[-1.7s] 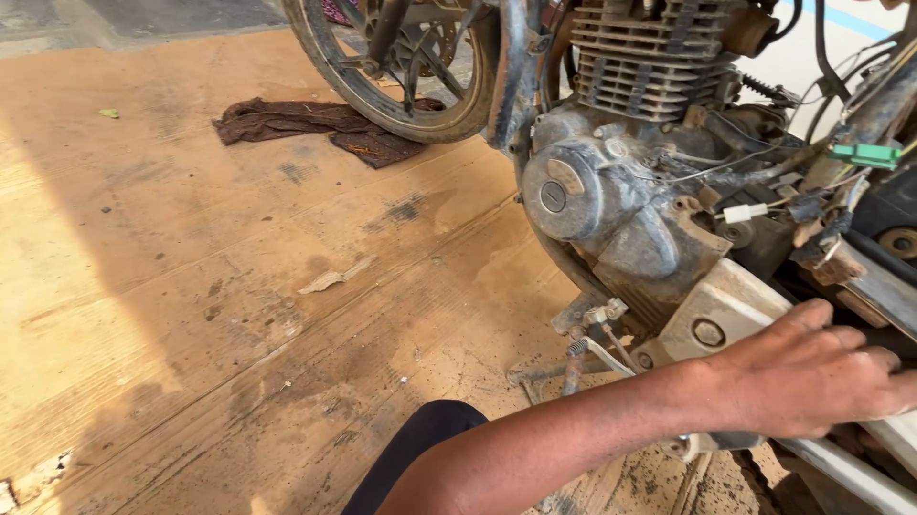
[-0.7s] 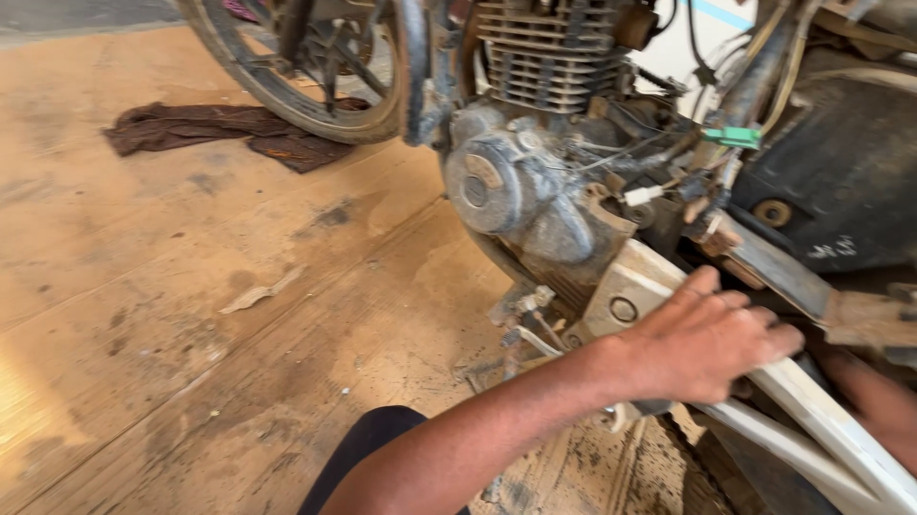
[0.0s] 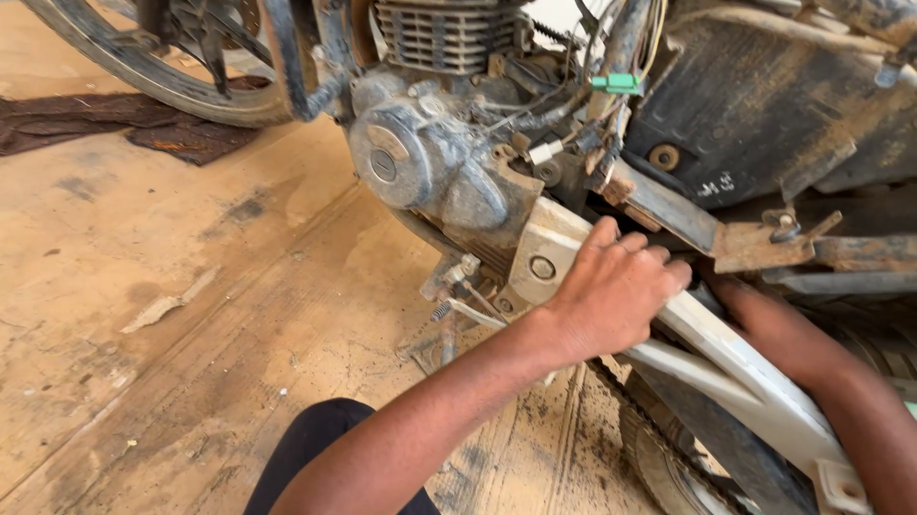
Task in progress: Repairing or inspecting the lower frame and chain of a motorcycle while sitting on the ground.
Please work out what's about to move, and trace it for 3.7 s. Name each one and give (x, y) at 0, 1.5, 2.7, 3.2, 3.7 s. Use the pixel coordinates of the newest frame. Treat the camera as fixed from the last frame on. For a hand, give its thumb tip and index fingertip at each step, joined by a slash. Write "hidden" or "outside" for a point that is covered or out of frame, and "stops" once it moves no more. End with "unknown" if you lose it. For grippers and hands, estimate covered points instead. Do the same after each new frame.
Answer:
dark grey chain guard: (712, 303) (750, 364) (801, 386) (797, 384) (788, 400)
left hand: (636, 292)/(667, 278) (618, 311)/(652, 274) (654, 307)/(649, 275) unknown
right hand: (711, 320)/(705, 287) (486, 451)/(489, 445) outside outside outside

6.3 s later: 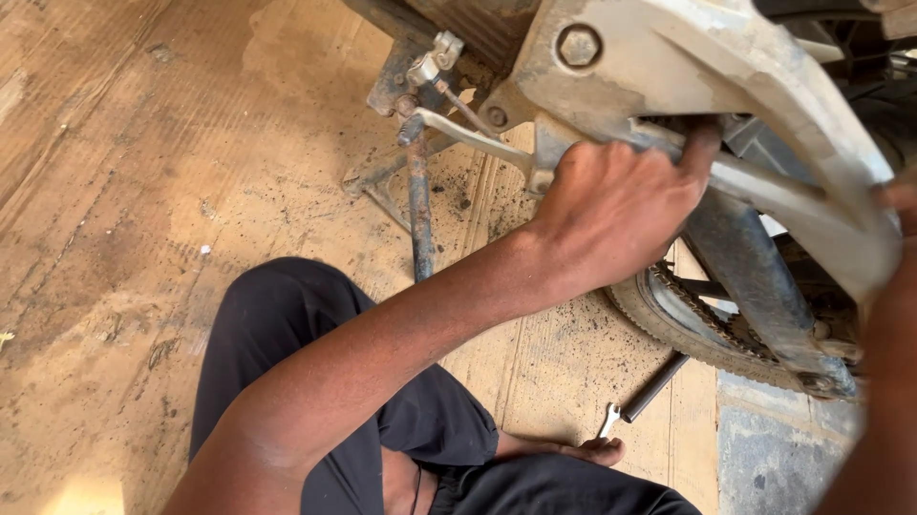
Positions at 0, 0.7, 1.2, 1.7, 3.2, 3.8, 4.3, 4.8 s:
dark grey chain guard: (851, 169) (851, 169) (851, 169) (851, 169) (851, 169) (827, 120) (796, 132) (784, 129)
left hand: (658, 174)/(693, 101) (651, 186)/(699, 128) (665, 209)/(699, 134) (666, 198)/(711, 138) (662, 186)/(714, 142) (646, 198)/(747, 129) (665, 206)/(744, 136) (674, 231)/(736, 133)
right hand: (841, 262)/(847, 236) (782, 141)/(784, 133) (783, 140)/(787, 130) (709, 165)/(738, 133) (691, 206)/(762, 152) (908, 112)/(901, 111) (796, 156)/(813, 106) (812, 121)/(795, 92)

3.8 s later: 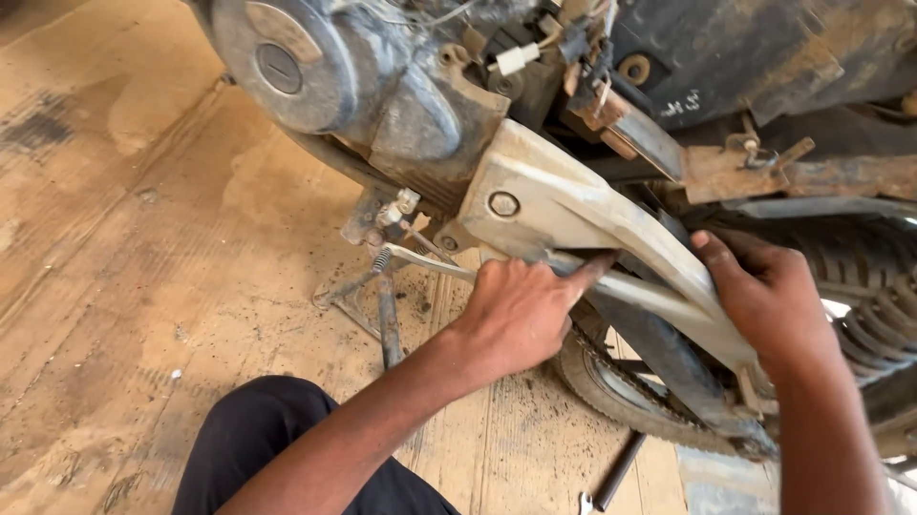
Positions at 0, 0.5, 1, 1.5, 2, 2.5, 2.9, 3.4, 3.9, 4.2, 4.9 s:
dark grey chain guard: (681, 233) (677, 233) (668, 229) (679, 234) (679, 231) (685, 236) (678, 236) (675, 235) (670, 234) (671, 236) (686, 257)
left hand: (541, 296)/(605, 247) (556, 301)/(606, 251) (566, 320)/(601, 249) (564, 322)/(606, 256) (552, 310)/(600, 252) (556, 309)/(600, 250) (557, 311)/(599, 252) (573, 329)/(596, 253) (578, 323)/(596, 251) (585, 317)/(586, 256) (602, 322)/(612, 272)
right hand: (698, 240)/(705, 236) (665, 258)/(676, 220) (674, 233)/(662, 210) (675, 232)/(666, 205) (678, 211)/(694, 220) (689, 221)/(703, 210) (646, 261)/(671, 209) (647, 261)/(664, 208) (635, 260)/(660, 204) (633, 266)/(651, 224) (696, 276)/(697, 276)

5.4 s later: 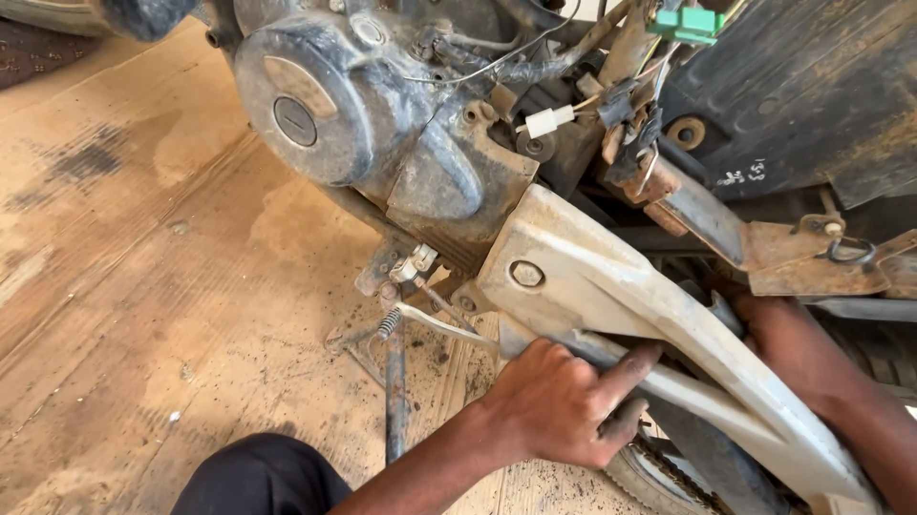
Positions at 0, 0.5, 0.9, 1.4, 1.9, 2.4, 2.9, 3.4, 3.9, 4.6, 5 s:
dark grey chain guard: (728, 315) (727, 303) (720, 297) (719, 293) (715, 292) (716, 293) (712, 288) (713, 290) (715, 292) (709, 290) (707, 288)
left hand: (637, 412)/(657, 344) (625, 390)/(644, 329) (621, 381)/(640, 322) (622, 389)/(641, 327) (620, 394)/(640, 325) (628, 392)/(642, 323) (623, 385)/(638, 316) (619, 395)/(640, 321) (618, 389)/(639, 322) (609, 397)/(637, 317) (605, 390)/(637, 315)
right hand: (724, 332)/(724, 296) (703, 336)/(709, 289) (695, 328)/(702, 263) (697, 324)/(703, 276) (693, 319)/(695, 274) (687, 329)/(695, 273) (689, 312)/(695, 263) (698, 313)/(700, 252) (685, 329)/(699, 250) (690, 316)/(695, 251) (697, 315)/(699, 263)

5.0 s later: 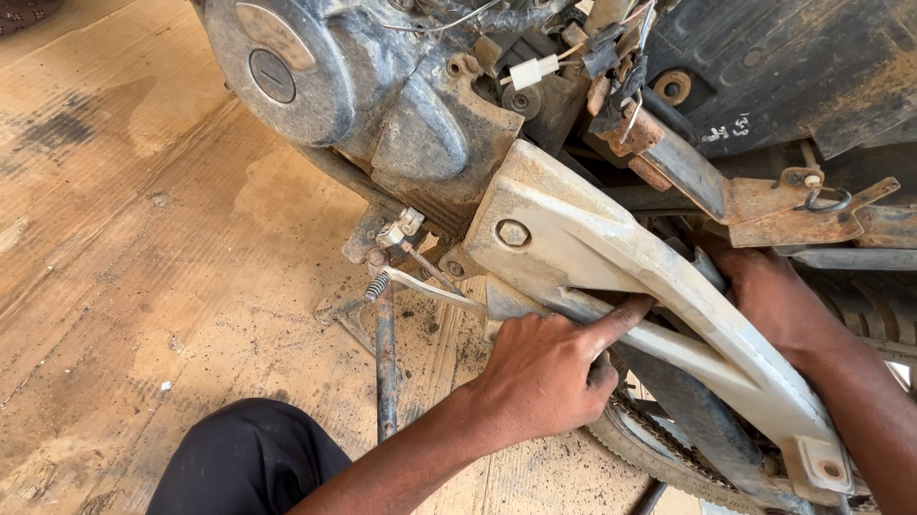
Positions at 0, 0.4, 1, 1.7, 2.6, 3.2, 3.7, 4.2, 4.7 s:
left hand: (603, 369)/(639, 294) (603, 376)/(637, 299) (609, 377)/(647, 297) (630, 388)/(647, 302) (619, 374)/(630, 293) (614, 381)/(637, 302) (614, 382)/(646, 304) (613, 370)/(643, 299) (612, 365)/(631, 287)
right hand: (700, 297)/(704, 244) (679, 313)/(697, 234) (691, 294)/(704, 225) (699, 294)/(706, 233) (682, 302)/(697, 230) (688, 298)/(701, 233) (690, 301)/(700, 230) (700, 297)/(708, 240) (685, 294)/(701, 224)

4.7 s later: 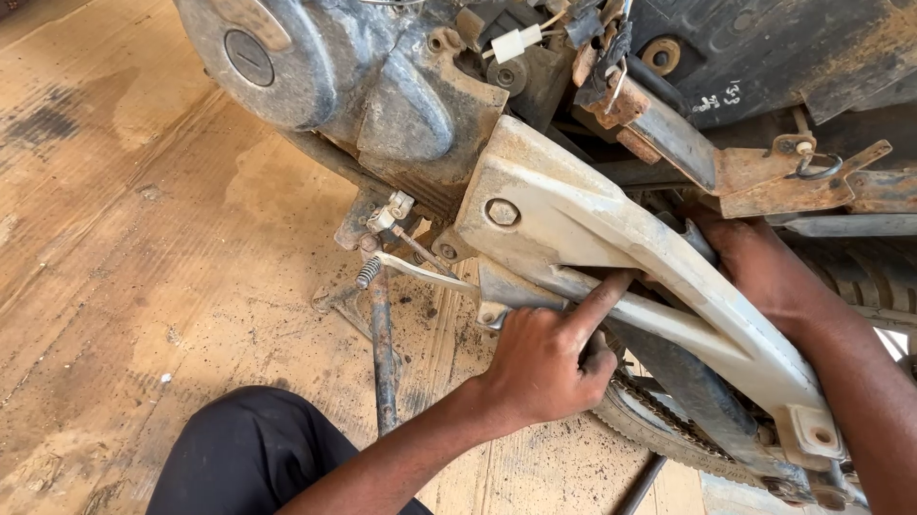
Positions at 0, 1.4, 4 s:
dark grey chain guard: (701, 243) (704, 241) (724, 244)
left hand: (602, 347)/(619, 267) (608, 352)/(617, 261) (618, 364)/(610, 250)
right hand: (676, 273)/(691, 202) (654, 286)/(679, 233) (758, 275)/(768, 214)

